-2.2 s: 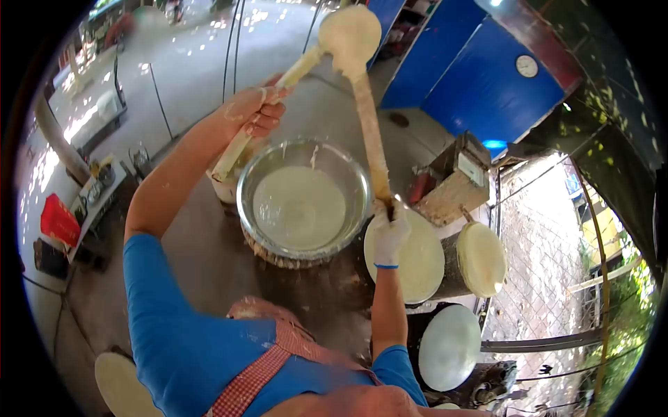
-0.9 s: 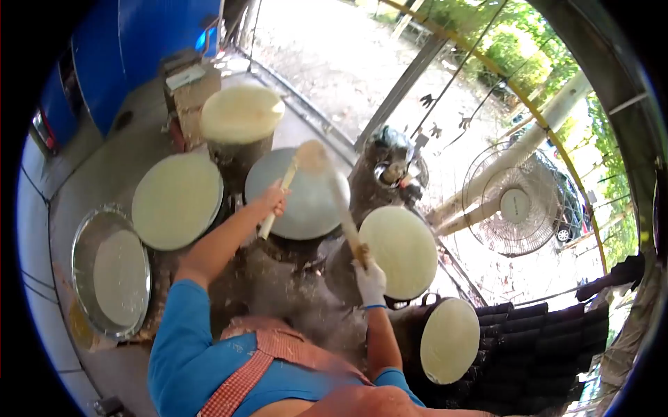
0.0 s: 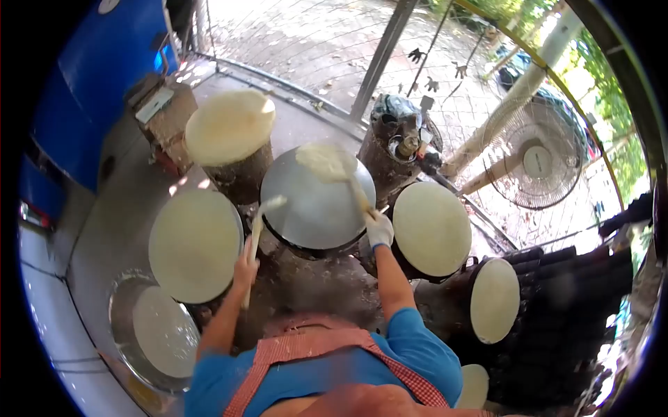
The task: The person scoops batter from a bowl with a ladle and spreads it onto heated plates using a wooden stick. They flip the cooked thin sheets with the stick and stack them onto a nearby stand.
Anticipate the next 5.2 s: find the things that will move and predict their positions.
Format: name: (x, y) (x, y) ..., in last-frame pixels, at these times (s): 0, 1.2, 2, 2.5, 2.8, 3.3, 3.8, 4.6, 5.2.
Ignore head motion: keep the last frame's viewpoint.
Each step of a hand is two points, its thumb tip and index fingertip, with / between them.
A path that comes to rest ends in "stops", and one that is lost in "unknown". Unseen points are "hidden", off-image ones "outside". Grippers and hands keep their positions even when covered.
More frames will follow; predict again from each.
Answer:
metal ladle with pale handle: (256, 235) (257, 280) (264, 315) (265, 329) (259, 335) (247, 349) (248, 365) (273, 338) (285, 330)
long flat wooden stick: (357, 191) (323, 192) (323, 206) (332, 211) (318, 218) (294, 255) (331, 264) (367, 225) (371, 191)
left hand: (255, 260)/(249, 236) (271, 305)/(256, 286) (278, 336)/(261, 323) (279, 346)/(263, 332) (273, 357)/(258, 343) (254, 367)/(245, 347) (250, 379)/(252, 364) (270, 357)/(276, 348) (282, 350)/(287, 357)
right hand: (359, 214)/(360, 213) (359, 209)/(355, 209) (365, 208)/(359, 208) (377, 198)/(373, 200) (366, 207)/(371, 208) (321, 289)/(323, 285) (342, 289)/(344, 285) (374, 259)/(376, 258) (376, 213)/(376, 212)

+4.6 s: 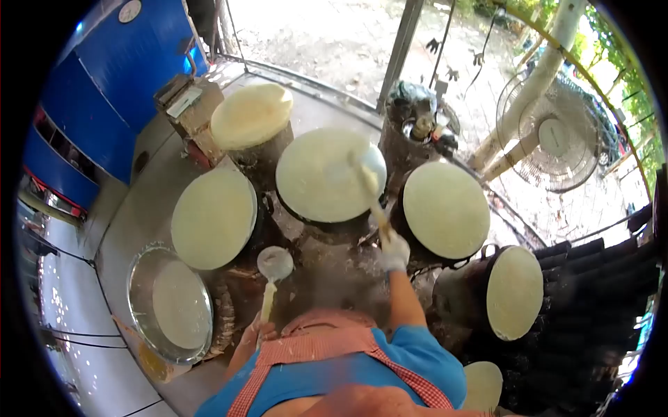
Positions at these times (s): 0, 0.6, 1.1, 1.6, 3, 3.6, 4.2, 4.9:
metal ladle with pale handle: (267, 300) (280, 293) (258, 287) (261, 238) (269, 292) (295, 279) (388, 339) (404, 358)
long flat wooden stick: (373, 198) (378, 166) (333, 191) (374, 178) (340, 236) (376, 308) outside (404, 413)
left hand: (261, 319)/(269, 311) (275, 313)/(278, 321) (253, 303)/(248, 313) (258, 245)/(254, 258) (267, 293)/(263, 303) (287, 280)/(291, 286) (382, 334)/(390, 343) (402, 354)/(393, 355)
right hand: (379, 232)/(383, 233) (382, 187)/(384, 188) (355, 227)/(355, 224) (390, 207)/(393, 206) (357, 259)/(368, 252) (389, 355)/(399, 350) outside outside

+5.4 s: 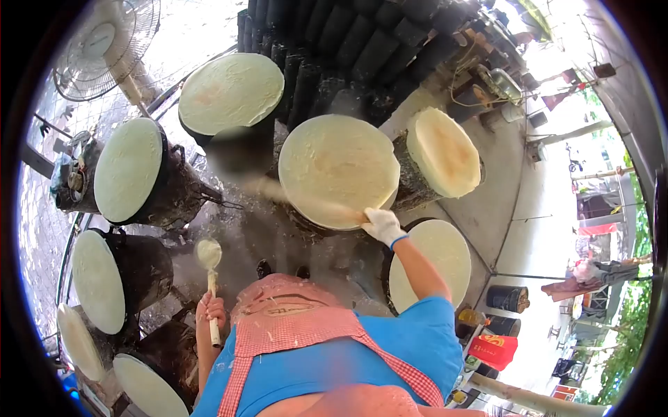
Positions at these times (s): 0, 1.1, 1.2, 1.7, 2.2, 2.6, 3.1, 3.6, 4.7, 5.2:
metal ladle with pale handle: (212, 289) (229, 301) (226, 302) (237, 285) (236, 255) (193, 232) (170, 219) (171, 232) (252, 227) (251, 247)
long flat wooden stick: (308, 203) (303, 223) (302, 160) (504, 134) (411, 124) (310, 127) (221, 147) (168, 132) (513, 169) (477, 137)
thin round pale sheet: (338, 170) (339, 169) (335, 154) (447, 110) (443, 150) (443, 150) (443, 150) (443, 150) hidden hidden
thin round pale sheet: (231, 94) (231, 94) (231, 94) (231, 94) (231, 94) (231, 94) (231, 94) (228, 93) (452, 141) (443, 151)
left hand: (208, 291)/(206, 305) (224, 305)/(228, 318) (223, 308)/(226, 322) (230, 289)/(239, 282) (228, 259)/(230, 275) (189, 238)/(186, 253) (170, 223)/(165, 236) (169, 236)/(166, 251) (241, 232)/(238, 244) (247, 256)/(252, 267)
right hand: (363, 224)/(368, 218) (365, 197)/(364, 194) (369, 160)/(368, 156) (486, 140)/(485, 142) (477, 188)/(478, 196) (327, 164)/(336, 166) (255, 176)/(266, 166) (212, 117)/(214, 113) (484, 175)/(484, 175) (465, 160)/(470, 162)

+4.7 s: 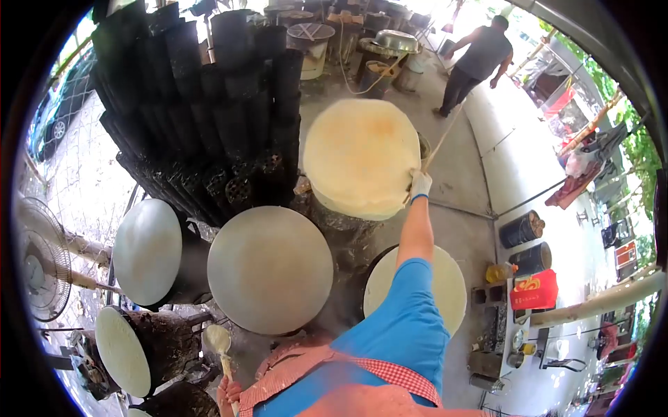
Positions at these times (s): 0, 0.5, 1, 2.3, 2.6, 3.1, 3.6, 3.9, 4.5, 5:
metal ladle with pale handle: (227, 367) (234, 386) outside hidden outside outside (117, 291) (123, 255) (116, 294) (122, 327)
long flat wooden stick: (440, 142) (375, 142) outside hidden outside outside (151, 250) (149, 251) (134, 249) (136, 258)
thin round pale sheet: (362, 153) (359, 170) stops
left hand: (222, 375)/(225, 387) (236, 394)/(244, 400) outside unknown
right hand: (412, 170)/(412, 170) (378, 178)/(386, 174) outside unknown

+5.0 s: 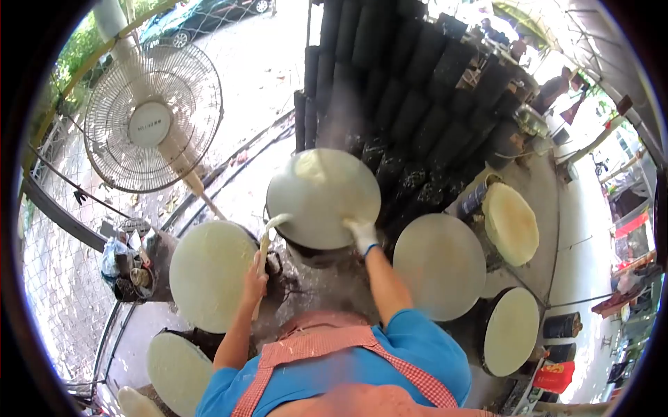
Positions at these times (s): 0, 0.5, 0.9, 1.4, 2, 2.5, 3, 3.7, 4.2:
metal ladle with pale handle: (263, 253) (261, 259) (265, 288) (257, 312) (258, 331) (243, 346) (242, 366) (256, 346) (268, 329)
long flat wooden stick: (335, 198) (337, 197) (331, 197) (328, 185) (305, 196) (362, 260) (321, 260) (355, 233) (352, 259)
left hand: (265, 277)/(259, 252) (271, 281)/(256, 261) (282, 308)/(264, 292) (274, 329)/(257, 316) (266, 348)/(270, 356) (247, 364)/(244, 345) (245, 386)/(245, 363) (261, 370)/(261, 370) (263, 356)/(265, 350)
right hand: (347, 221)/(349, 213) (369, 212)/(364, 212) (373, 208)/(369, 208) (358, 191)/(356, 193) (343, 191)/(339, 191) (378, 294)/(380, 290) (328, 287)/(332, 282) (356, 256)/(360, 257) (364, 284)/(366, 281)

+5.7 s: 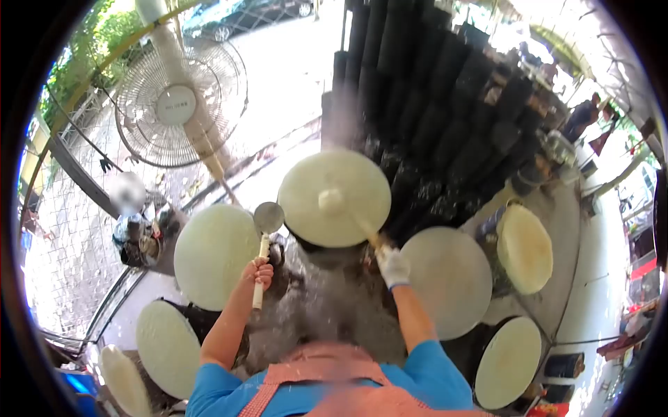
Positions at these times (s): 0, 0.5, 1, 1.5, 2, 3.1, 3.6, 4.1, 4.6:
metal ladle with pale handle: (263, 252) (284, 253) (271, 367) outside outside hidden (382, 409) (445, 273) (432, 268)
long flat wooden stick: (362, 221) (339, 240) (276, 309) outside outside outside (436, 385) (488, 321) (470, 291)
left hand: (264, 256)/(258, 265) (286, 249)/(287, 256) (272, 365)/(278, 381) outside outside unknown
right hand: (378, 250)/(384, 249) (356, 285)/(362, 281) (329, 337)/(327, 332) outside outside outside (470, 406)/(473, 398) (485, 357)/(489, 350) (464, 321)/(465, 315)

